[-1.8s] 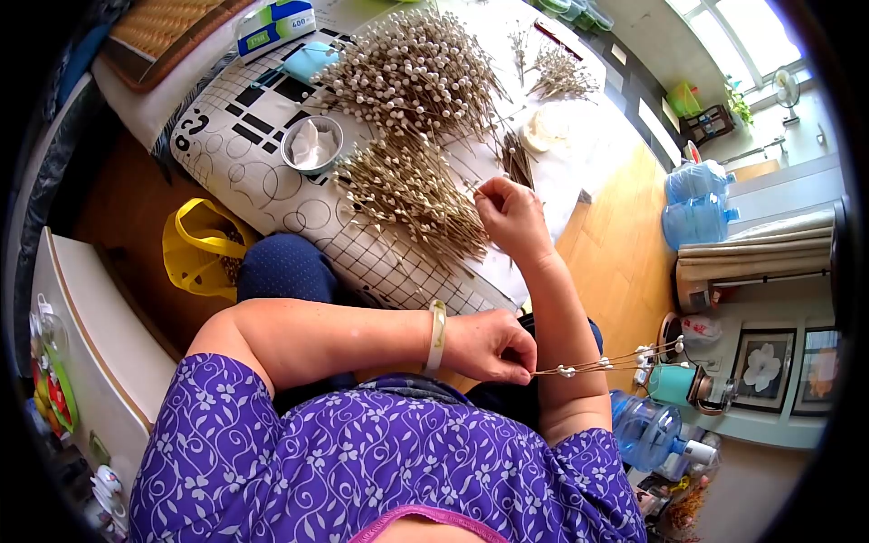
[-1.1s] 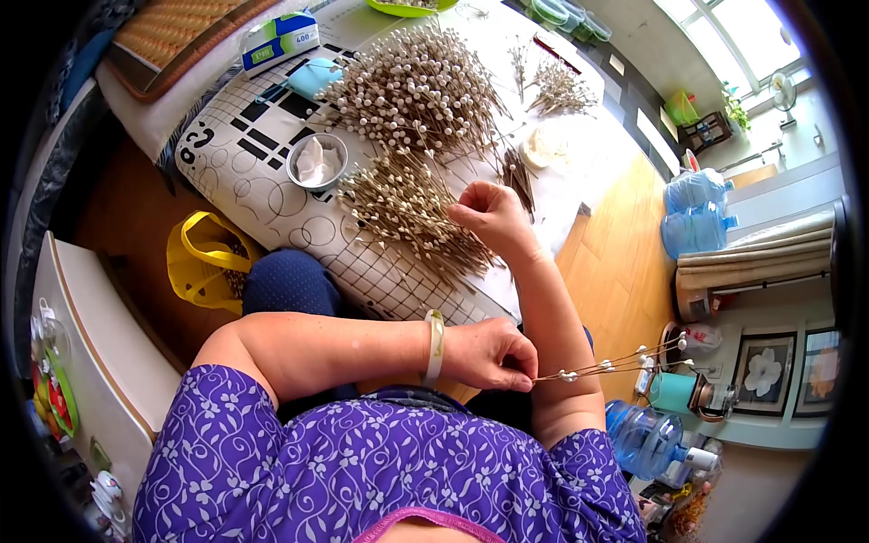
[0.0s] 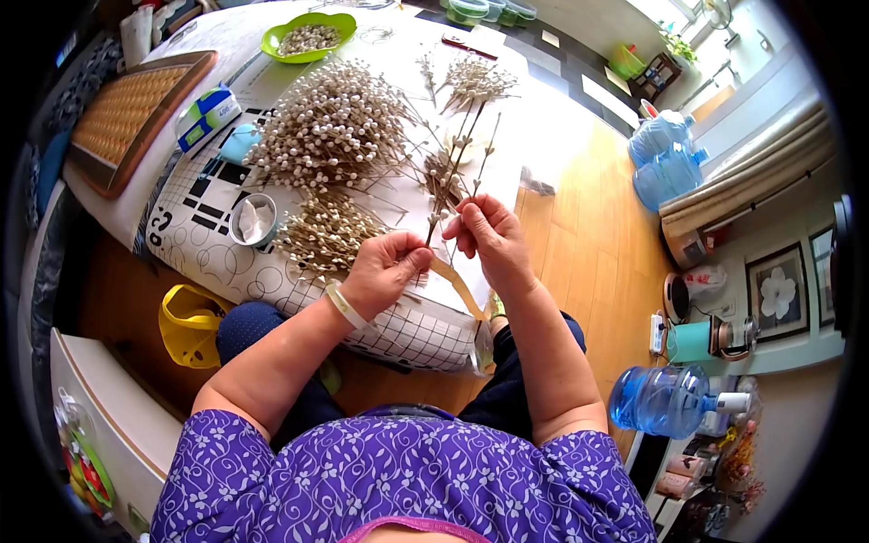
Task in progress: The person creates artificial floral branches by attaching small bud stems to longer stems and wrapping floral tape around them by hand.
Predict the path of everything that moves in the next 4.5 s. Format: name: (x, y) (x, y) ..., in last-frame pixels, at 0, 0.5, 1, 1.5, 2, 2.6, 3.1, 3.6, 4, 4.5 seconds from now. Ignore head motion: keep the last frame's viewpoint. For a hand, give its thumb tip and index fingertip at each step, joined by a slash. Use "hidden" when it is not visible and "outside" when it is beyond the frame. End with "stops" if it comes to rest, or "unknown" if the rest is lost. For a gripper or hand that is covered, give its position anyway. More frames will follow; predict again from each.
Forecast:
bunch of white bud stems: (449, 176) (470, 183) (468, 183) (479, 185) (481, 187) (509, 266) (496, 229) (455, 194) (469, 196) (490, 213)
left hand: (428, 254)/(431, 255) (437, 265)/(442, 263) (424, 253)/(428, 246) (422, 249)/(429, 242) (424, 248)/(428, 240) (443, 291)/(448, 287) (435, 273)/(440, 268) (407, 247)/(408, 241) (416, 252)/(416, 245) (429, 259)/(429, 255)
right hand: (469, 205)/(459, 211) (462, 204)/(446, 210) (449, 214)/(440, 209) (440, 224)/(440, 224) (440, 225)/(435, 221) (461, 224)/(464, 226) (442, 243)/(437, 241) (450, 234)/(460, 236) (452, 231)/(466, 233) (471, 193)/(474, 194)

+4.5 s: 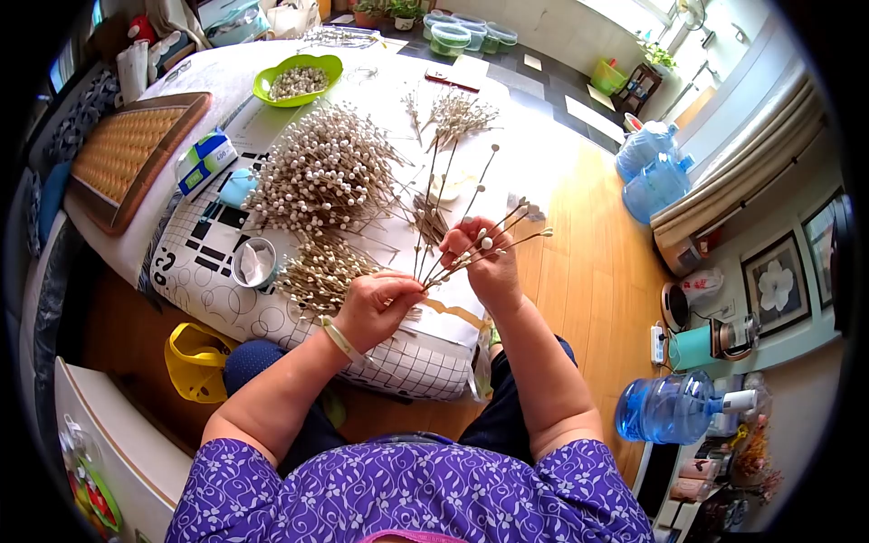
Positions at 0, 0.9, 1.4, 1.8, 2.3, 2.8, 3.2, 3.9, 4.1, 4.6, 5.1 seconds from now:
bunch of white bud stems: (472, 250) (477, 255) (470, 251) (470, 247) (453, 223) (433, 211) (444, 214) (455, 217) (460, 219) (451, 218) (451, 217)
left hand: (419, 296)/(419, 292) (420, 297)/(423, 291) (419, 298)/(424, 292) (418, 298)/(424, 291) (417, 292)/(421, 286) (409, 270)/(416, 269) (410, 272)/(414, 275) (416, 276)/(419, 278) stops
right hand: (453, 232)/(457, 234) (439, 236)/(443, 237) (428, 275)/(421, 264) (422, 275)/(427, 273) (439, 251)/(440, 250) (421, 266)/(423, 262) (436, 248)/(429, 246) (446, 239)/(445, 241) (445, 241)/(445, 243) (437, 245)/(437, 246) (437, 240)/(436, 243)

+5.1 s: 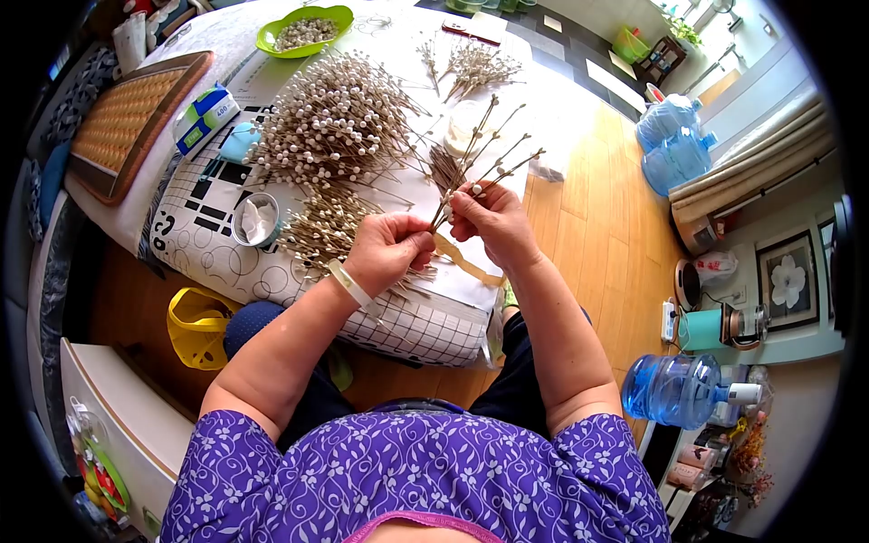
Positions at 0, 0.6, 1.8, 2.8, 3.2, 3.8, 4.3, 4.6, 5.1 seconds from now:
bunch of white bud stems: (474, 168) (425, 129) (412, 122) stops
left hand: (432, 237)/(436, 233) (390, 199)/(395, 197) (381, 196)/(386, 194) (382, 190)/(386, 188) stops
right hand: (458, 193)/(456, 196) (516, 152)/(511, 150) (491, 144)/(494, 146) (486, 164)/(482, 167) (443, 186)/(442, 189) (456, 177)/(451, 177) (484, 106)/(479, 108) (474, 114)/(475, 114) (499, 102)/(495, 107)

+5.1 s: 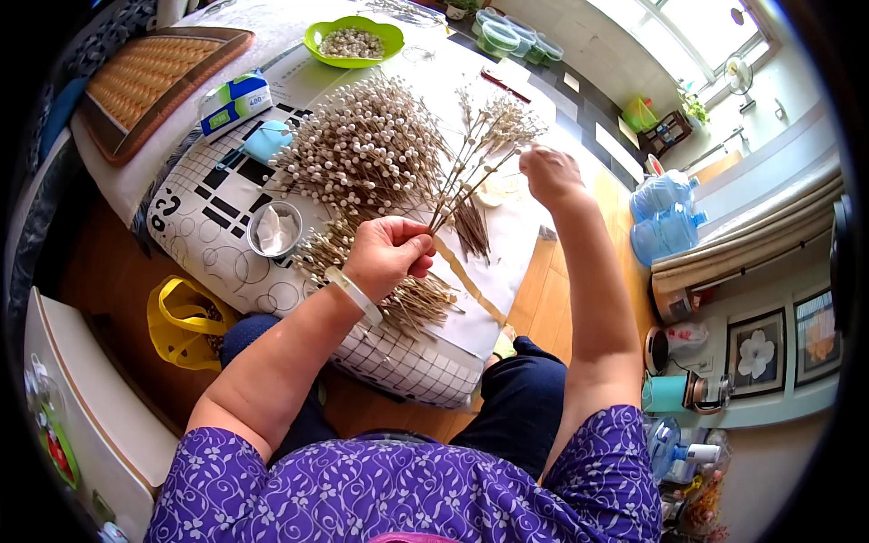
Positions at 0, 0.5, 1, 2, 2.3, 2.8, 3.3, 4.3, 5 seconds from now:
bunch of white bud stems: (462, 174) (464, 179) (464, 182) (467, 182) (474, 189) (493, 209) (498, 216) (511, 229) (508, 223)
thin white floral tape strip: hidden (467, 244) (455, 248) (514, 204) (526, 194) hidden hidden hidden hidden
left hand: (428, 237)/(430, 235) (433, 243)/(434, 239) (434, 242)/(435, 238) (435, 242)/(436, 239) (439, 246)/(441, 242) (445, 265)/(449, 261) (451, 270)/(455, 266) (445, 276)/(451, 270) (439, 266)/(445, 261)
right hand: (537, 170)/(532, 174) (500, 250)/(497, 252) (488, 256)/(485, 257) (536, 236)/(533, 234) (538, 207)/(538, 206) (497, 237)/(487, 232) (488, 237)/(483, 240) (473, 245)/(471, 247) (471, 249)/(470, 233)

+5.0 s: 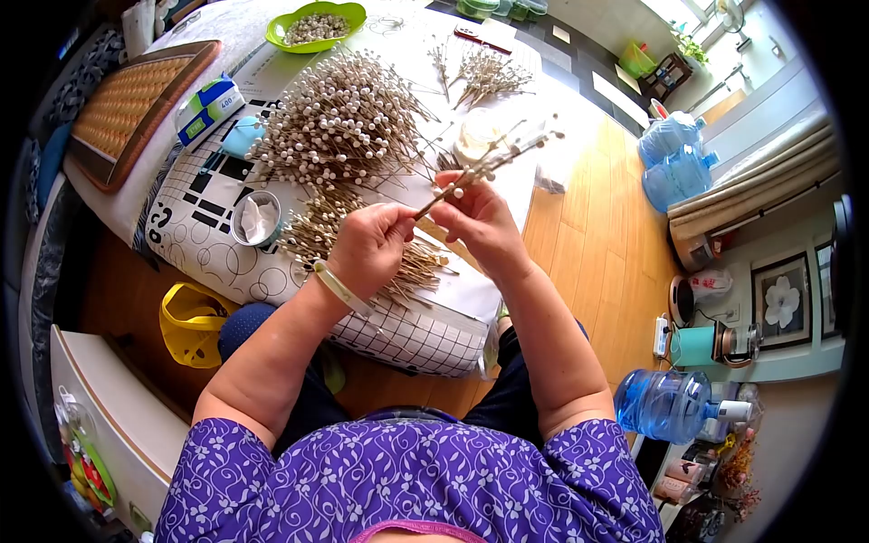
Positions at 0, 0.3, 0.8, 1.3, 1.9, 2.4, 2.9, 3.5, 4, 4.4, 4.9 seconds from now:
bunch of white bud stems: (478, 170) (471, 164) (471, 156) (483, 170) (468, 158) (469, 162) (464, 149) (468, 156) (460, 150) stops
left hand: (410, 226)/(416, 220) (412, 222)/(422, 216) (409, 213)/(415, 202) (411, 220)/(419, 211) (420, 223)/(426, 236) (427, 226)/(430, 231) (429, 226)/(434, 241) (430, 224)/(432, 235) (430, 239)/(438, 250) (425, 230)/(429, 238) (427, 231)/(431, 241)
right hand: (439, 202)/(438, 187) (424, 223)/(419, 213) (426, 215)/(421, 221) (433, 208)/(426, 221) (435, 212)/(429, 222) (432, 213)/(432, 224) (436, 216)/(440, 227) (438, 216)/(431, 222) (436, 221)/(438, 230) (439, 217)/(436, 226) (431, 216)/(429, 225)

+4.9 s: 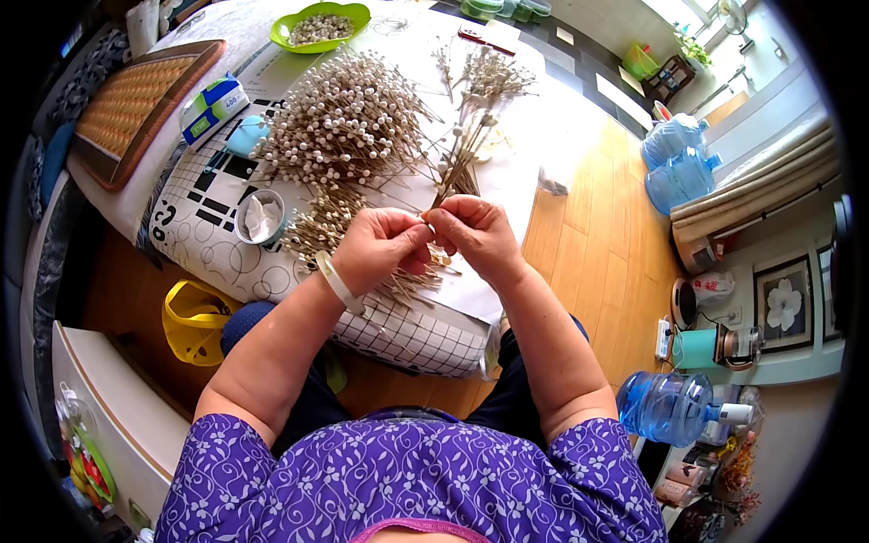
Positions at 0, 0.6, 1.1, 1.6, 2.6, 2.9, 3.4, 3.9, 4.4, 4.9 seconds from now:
bunch of white bud stems: (460, 151) (436, 155) (417, 144) (424, 144) (407, 148) (418, 147) (404, 144) stops
left hand: (430, 231)/(434, 241) (427, 224)/(435, 224) (422, 221)/(421, 222) (421, 215)/(421, 214) (423, 219)/(426, 215) (423, 223)/(417, 222) (421, 220)/(422, 221) (422, 216)/(425, 220) stops
right hand: (434, 216)/(432, 225) (428, 228)/(429, 231) (418, 238)/(423, 241) (417, 233)/(424, 235) (423, 236)/(424, 241) (420, 240)/(420, 246) stops

